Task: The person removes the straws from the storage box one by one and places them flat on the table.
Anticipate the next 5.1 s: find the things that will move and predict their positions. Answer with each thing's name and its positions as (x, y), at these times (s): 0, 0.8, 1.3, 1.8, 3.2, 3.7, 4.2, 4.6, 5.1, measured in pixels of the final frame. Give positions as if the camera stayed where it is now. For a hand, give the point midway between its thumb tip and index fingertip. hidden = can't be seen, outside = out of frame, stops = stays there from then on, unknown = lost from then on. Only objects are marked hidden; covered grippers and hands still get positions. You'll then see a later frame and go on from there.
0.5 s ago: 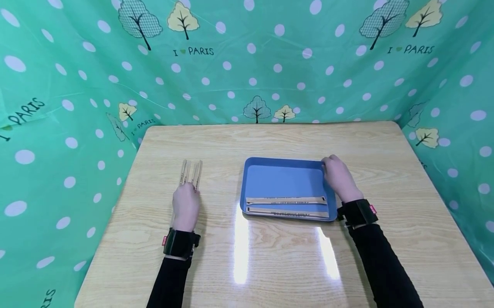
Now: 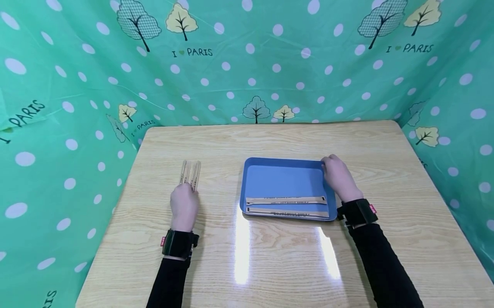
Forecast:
left hand: (192, 195) (187, 192) (234, 170) (283, 182) (293, 203) (293, 203) (293, 203) (290, 201) (290, 192)

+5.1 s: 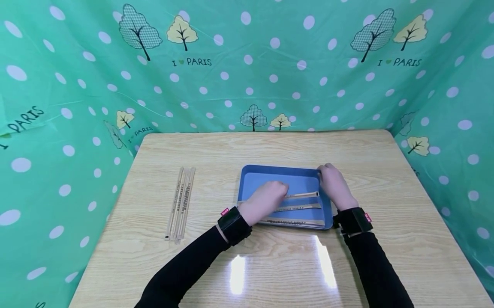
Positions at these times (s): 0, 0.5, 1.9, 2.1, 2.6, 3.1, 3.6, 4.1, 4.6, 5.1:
paper-wrapped straw: (279, 198) (277, 193) (216, 180) (209, 184) (192, 191) (186, 198) (185, 199) stops
left hand: (286, 198) (281, 194) (218, 179) (209, 183) (191, 190) (184, 196) (183, 197) (183, 197) (186, 197) (200, 180)

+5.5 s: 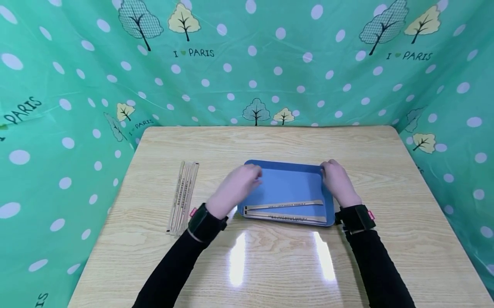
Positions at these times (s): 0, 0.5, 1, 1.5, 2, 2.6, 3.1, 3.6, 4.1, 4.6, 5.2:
paper-wrapped straw: (284, 204) (284, 204) (284, 204) (284, 206) (283, 206) (284, 193) (273, 180) (238, 175) (215, 180) (199, 186) (196, 193)
left hand: (262, 181) (288, 198) (289, 203) (288, 206) (288, 204) (287, 194) (275, 181) (240, 174) (216, 178) (198, 185) (195, 193)

